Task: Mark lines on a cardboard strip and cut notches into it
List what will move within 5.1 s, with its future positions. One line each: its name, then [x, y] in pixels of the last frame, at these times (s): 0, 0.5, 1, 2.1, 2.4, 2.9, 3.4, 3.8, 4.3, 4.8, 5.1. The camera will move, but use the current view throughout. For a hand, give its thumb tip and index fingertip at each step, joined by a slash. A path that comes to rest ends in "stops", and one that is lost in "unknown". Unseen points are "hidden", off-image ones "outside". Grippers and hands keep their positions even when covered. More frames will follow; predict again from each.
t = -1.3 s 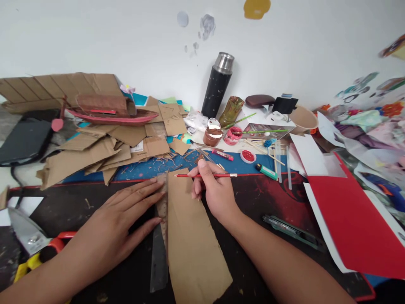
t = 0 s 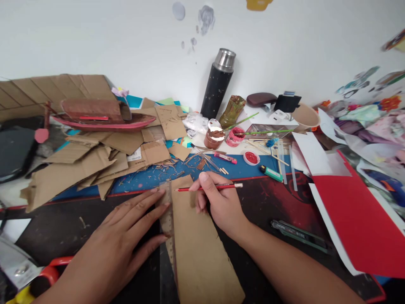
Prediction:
clear plastic ruler: [167, 242] [167, 243] [168, 243] [168, 243] [167, 242] [168, 241] [168, 232] [166, 243] stops
right hand: [202, 170]/[192, 192] [199, 171]/[190, 192] [199, 171]/[191, 192] [196, 173]/[190, 193] [196, 173]/[189, 194] [195, 173]/[188, 194] [194, 174]/[187, 194] [193, 174]/[187, 194] stops

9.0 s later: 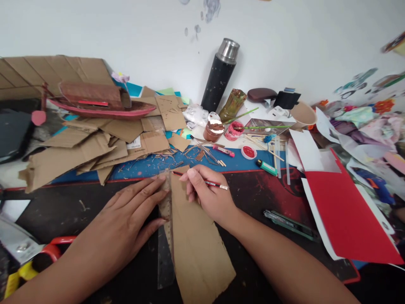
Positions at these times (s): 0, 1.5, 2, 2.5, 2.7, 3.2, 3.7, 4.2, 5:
clear plastic ruler: [165, 228] [165, 228] [165, 227] [165, 228] [165, 227] [167, 230] [165, 231] [165, 230] [157, 238]
red pencil: [201, 181] [203, 190] [204, 193] [205, 194] [205, 194] [205, 188] [203, 188] [203, 188] [199, 189]
brown cardboard strip: [196, 230] [196, 230] [196, 230] [196, 230] [196, 230] [196, 230] [196, 230] [196, 230] [187, 238]
left hand: [166, 221]/[172, 190] [166, 223]/[172, 191] [165, 223]/[171, 192] [164, 222]/[171, 192] [165, 223]/[172, 192] [163, 221]/[163, 194] [162, 217]/[162, 199] [161, 216]/[162, 199] [170, 249]/[184, 229]
right hand: [187, 168]/[182, 183] [189, 175]/[183, 198] [188, 177]/[183, 202] [187, 177]/[184, 205] [188, 177]/[184, 205] [193, 172]/[185, 197] [191, 171]/[184, 196] [192, 171]/[184, 195] [192, 167]/[184, 192]

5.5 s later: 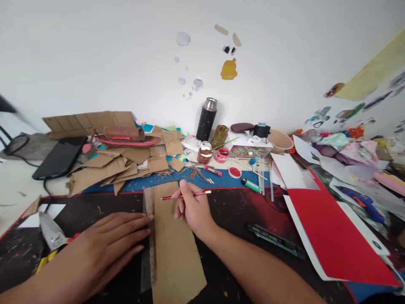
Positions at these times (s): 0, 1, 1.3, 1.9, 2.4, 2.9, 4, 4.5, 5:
clear plastic ruler: [149, 238] [153, 246] [157, 245] [168, 232] [167, 224] [167, 227] stops
red pencil: [186, 195] [189, 194] [190, 193] [193, 190] [190, 190] [190, 191] stops
brown cardboard strip: [173, 241] [163, 252] [164, 251] [163, 247] stops
left hand: [139, 245]/[158, 231] [159, 285]/[180, 250] [149, 266]/[168, 237] [157, 247]/[171, 214] [155, 237]/[165, 203] [150, 238]/[163, 208] stops
right hand: [180, 176]/[174, 198] [184, 175]/[177, 197] [184, 174]/[177, 196] [187, 171]/[181, 193] [184, 173]/[178, 196] [182, 175]/[177, 196] [180, 178]/[175, 199] stops

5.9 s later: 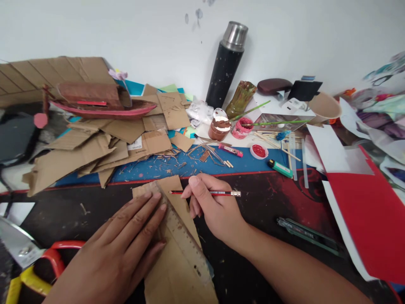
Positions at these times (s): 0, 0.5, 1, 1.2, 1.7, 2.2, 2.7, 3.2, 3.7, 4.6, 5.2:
red pencil: [205, 193] [205, 193] [205, 194] [205, 194] [204, 194] [204, 193] [189, 191] [188, 191] [188, 192] [200, 201] [206, 204]
left hand: [155, 241]/[171, 207] [155, 241]/[169, 205] [155, 244]/[169, 207] [155, 243]/[170, 207] [155, 243]/[169, 207] [157, 241]/[170, 204] [163, 238]/[171, 207] [163, 237]/[171, 206] [164, 236]/[173, 206] [163, 237]/[171, 205] [163, 239]/[170, 205]
right hand: [190, 174]/[182, 199] [189, 175]/[182, 200] [189, 176]/[181, 200] [189, 177]/[182, 199] [188, 177]/[181, 201] [188, 176]/[181, 199] [173, 180]/[168, 196] [172, 182]/[167, 196] [171, 182]/[168, 197] [183, 186]/[177, 207] [183, 187]/[184, 215]

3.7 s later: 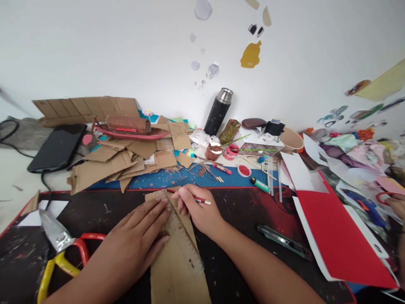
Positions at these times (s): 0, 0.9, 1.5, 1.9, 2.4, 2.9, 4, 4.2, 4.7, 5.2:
clear plastic ruler: [179, 231] [178, 232] [178, 231] [179, 230] [179, 230] [179, 231] [173, 239] [168, 243] [161, 246] [162, 247]
red pencil: [189, 197] [198, 204] [202, 205] [202, 207] [203, 207] [202, 208] [219, 190] stops
left hand: [166, 235]/[174, 211] [166, 235]/[173, 209] [167, 236]/[174, 209] [167, 237]/[177, 206] [167, 237]/[176, 206] [166, 237]/[176, 206] [166, 237]/[173, 211] [166, 238]/[171, 214] [166, 237]/[173, 209] [164, 243]/[175, 209]
right hand: [179, 187]/[172, 201] [188, 190]/[180, 210] [187, 190]/[185, 215] [187, 193]/[186, 218] [185, 194]/[187, 219] [185, 194]/[185, 217] [208, 170]/[200, 192] [207, 171]/[200, 192] stops

